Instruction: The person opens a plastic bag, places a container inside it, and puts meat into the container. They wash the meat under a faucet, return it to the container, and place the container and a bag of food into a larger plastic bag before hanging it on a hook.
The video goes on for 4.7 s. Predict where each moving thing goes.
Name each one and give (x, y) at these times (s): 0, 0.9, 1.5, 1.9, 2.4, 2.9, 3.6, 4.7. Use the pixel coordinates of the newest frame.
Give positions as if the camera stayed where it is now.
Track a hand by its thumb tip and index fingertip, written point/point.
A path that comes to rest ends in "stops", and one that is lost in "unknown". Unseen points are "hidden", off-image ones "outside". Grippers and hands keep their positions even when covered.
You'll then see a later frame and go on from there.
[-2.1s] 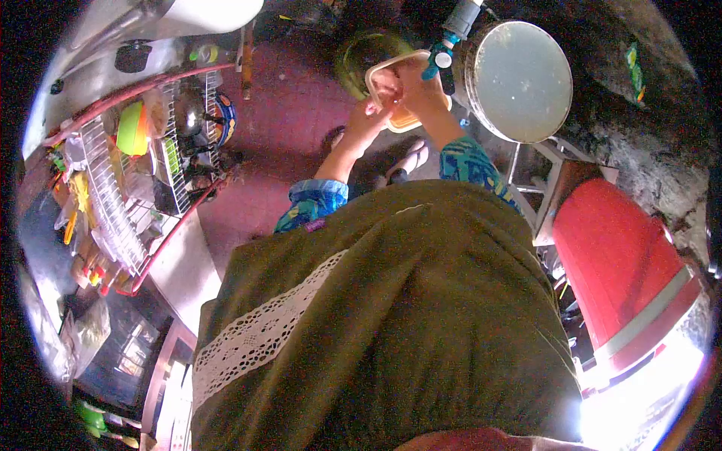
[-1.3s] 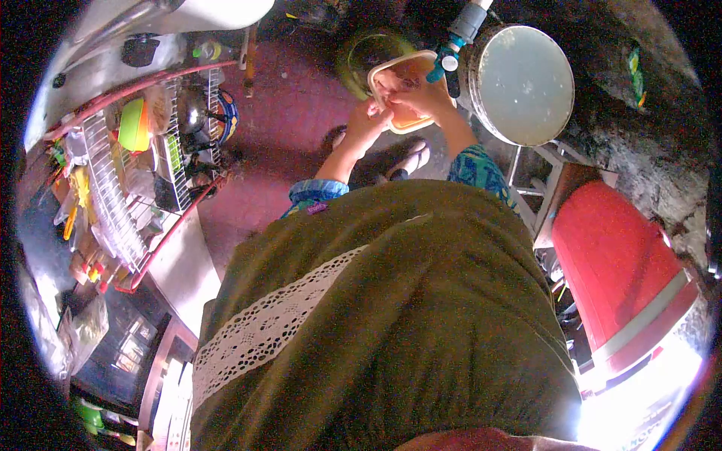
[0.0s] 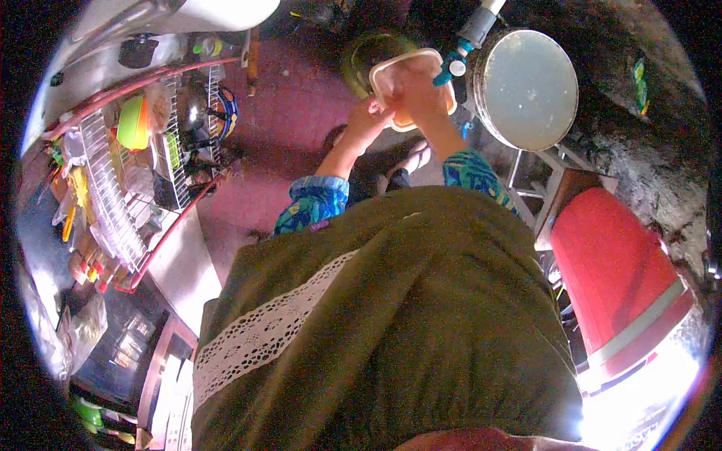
square orange plastic container: (412, 89) (422, 96) (413, 103) (411, 113) (401, 128) (391, 141) (447, 176) (511, 260)
raw pink meat: (400, 86) (418, 102) (406, 103) (403, 108) (387, 126) (379, 138) (446, 183) (509, 333)
left hand: (394, 108)/(393, 97) (402, 115)/(399, 102) (394, 122)/(395, 113) (392, 132)/(390, 125) (380, 149)/(379, 137) (373, 166)/(372, 153) (418, 206)/(418, 184) (476, 299)/(477, 262)
right hand: (396, 84)/(400, 69) (472, 80)/(463, 53) (406, 113)/(399, 97) (391, 116)/(397, 99) (386, 141)/(388, 119) (383, 144)/(384, 122) (442, 177)/(446, 160) (520, 342)/(539, 290)

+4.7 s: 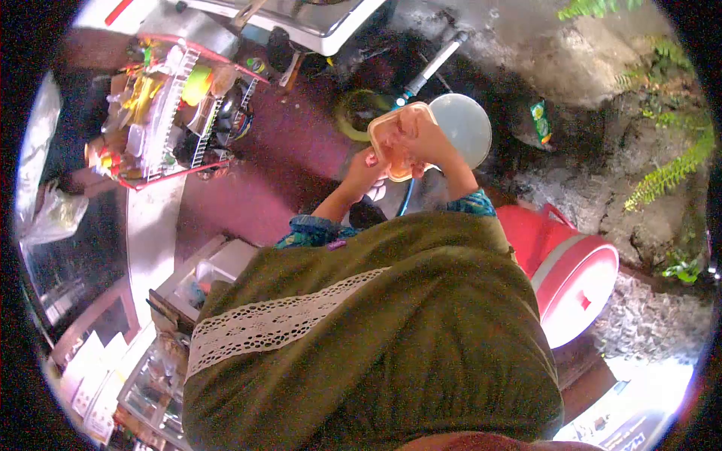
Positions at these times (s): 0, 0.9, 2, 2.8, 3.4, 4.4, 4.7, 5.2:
square orange plastic container: (404, 141) (207, 223) (133, 260) (113, 304) (113, 317) (130, 354) (138, 367) (150, 385)
raw pink meat: (397, 138) (211, 217) (131, 267) (118, 299) (111, 318) (131, 350) (137, 366) (149, 385)
left hand: (389, 156)/(391, 148) (209, 247)/(209, 235) (140, 270)/(141, 266) (117, 308)/(119, 306) (115, 316)/(118, 316) (129, 351)/(132, 351) (137, 364)/(139, 364) (149, 383)/(151, 382)
right hand: (399, 130)/(403, 118) (209, 223)/(209, 216) (130, 269)/(132, 269) (119, 303)/(121, 300) (111, 324)/(114, 326) (131, 351)/(132, 353) (139, 371)/(142, 373) (147, 386)/(150, 389)

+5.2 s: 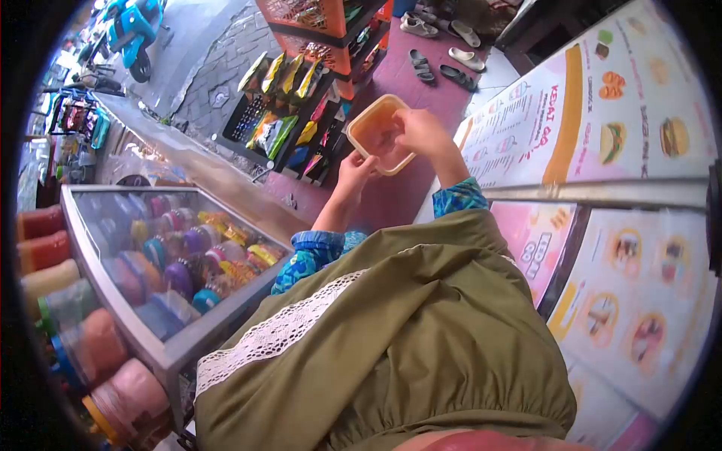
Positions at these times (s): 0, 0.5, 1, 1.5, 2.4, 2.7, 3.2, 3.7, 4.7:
square orange plastic container: (386, 134) (437, 22) outside outside outside outside outside (209, 4) (219, 39)
raw pink meat: (386, 141) (427, 28) outside outside outside outside outside (212, 3) (222, 37)
left hand: (376, 155)/(377, 149) (427, 33)/(426, 32) outside outside outside outside outside outside/(217, 2) (228, 30)/(229, 33)
right hand: (399, 133)/(397, 114) (436, 30)/(434, 23) outside outside outside outside outside (197, 10)/(195, 13) (208, 48)/(208, 52)

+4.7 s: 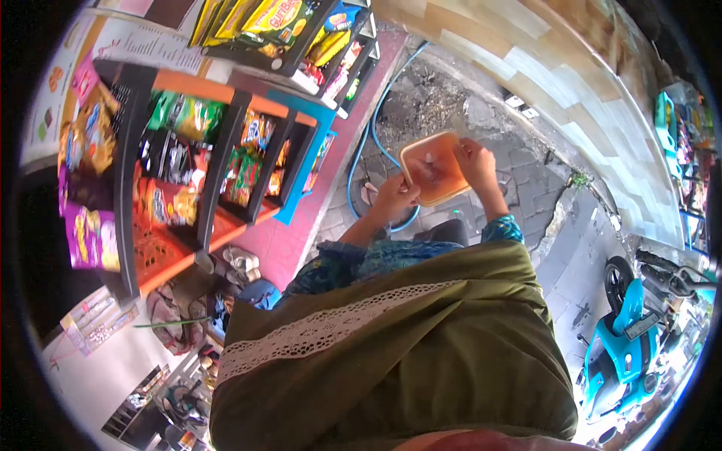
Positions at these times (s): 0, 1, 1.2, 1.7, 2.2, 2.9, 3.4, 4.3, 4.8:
square orange plastic container: (437, 168) (386, 111) (386, 115) (388, 115) (385, 115) (386, 106) (385, 97) stops
raw pink meat: (430, 171) (381, 113) (381, 115) hidden hidden hidden hidden hidden hidden
left hand: (418, 186)/(418, 182) (383, 114)/(382, 117) (383, 115)/(383, 119) (386, 111)/(385, 117) (385, 110)/(382, 117) (390, 92)/(390, 99) (391, 87)/(391, 92) stops
right hand: (458, 144)/(460, 142) (380, 117)/(375, 109) (379, 115)/(377, 114) (378, 113)/(378, 113) (375, 110)/(374, 113) (377, 103)/(376, 107) unknown

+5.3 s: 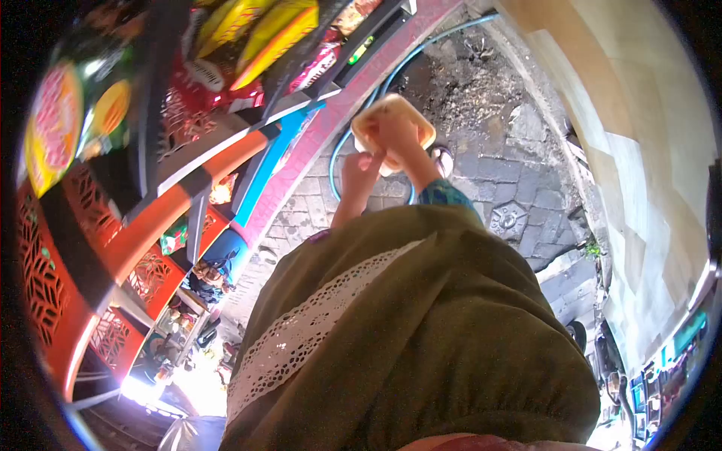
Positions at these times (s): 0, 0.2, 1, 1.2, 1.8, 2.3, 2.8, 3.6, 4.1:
square orange plastic container: (393, 133) (361, 181) (221, 351) (199, 334) (111, 288) (56, 231) hidden hidden hidden
raw pink meat: (391, 126) (359, 173) (217, 351) (194, 335) (109, 288) (53, 233) hidden hidden hidden
left hand: (380, 150)/(377, 166) (344, 210)/(345, 208) (230, 358)/(230, 352) (208, 342)/(208, 335) (116, 299)/(117, 292) (61, 239)/(65, 231) unknown
right hand: (372, 126)/(368, 121) (346, 181)/(341, 172) (220, 356)/(217, 352) (194, 339)/(193, 336) (108, 290)/(109, 286) (49, 230)/(51, 226) unknown

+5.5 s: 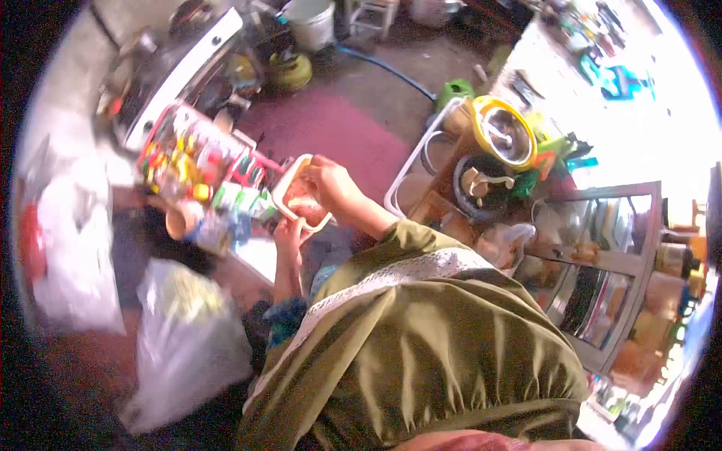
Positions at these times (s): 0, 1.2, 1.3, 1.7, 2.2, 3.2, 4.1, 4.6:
square orange plastic container: (306, 195) (422, 76) (438, 82) (479, 125) (467, 240) (486, 272) (535, 265) (535, 265)
raw pink meat: (305, 204) (406, 84) (422, 87) (464, 130) (453, 240) (476, 268) (522, 264) hidden
clear plastic bag of food: (504, 245) (504, 245) (504, 245) (504, 245) (504, 245) (560, 268) (524, 217) (510, 248)
left hand: (302, 218)/(301, 214) (390, 84)/(390, 84) (407, 83)/(407, 84) (460, 111)/(464, 118) (508, 213)/(523, 213) (584, 252)/(577, 254) (555, 196)/(548, 201) (542, 248)/(550, 258)
right hand: (304, 191)/(306, 174) (435, 88)/(440, 88) (455, 106)/(460, 107) (472, 153)/(463, 160) (442, 261)/(431, 263) (472, 288)/(465, 292) (498, 268)/(513, 284) (527, 256)/(531, 265)

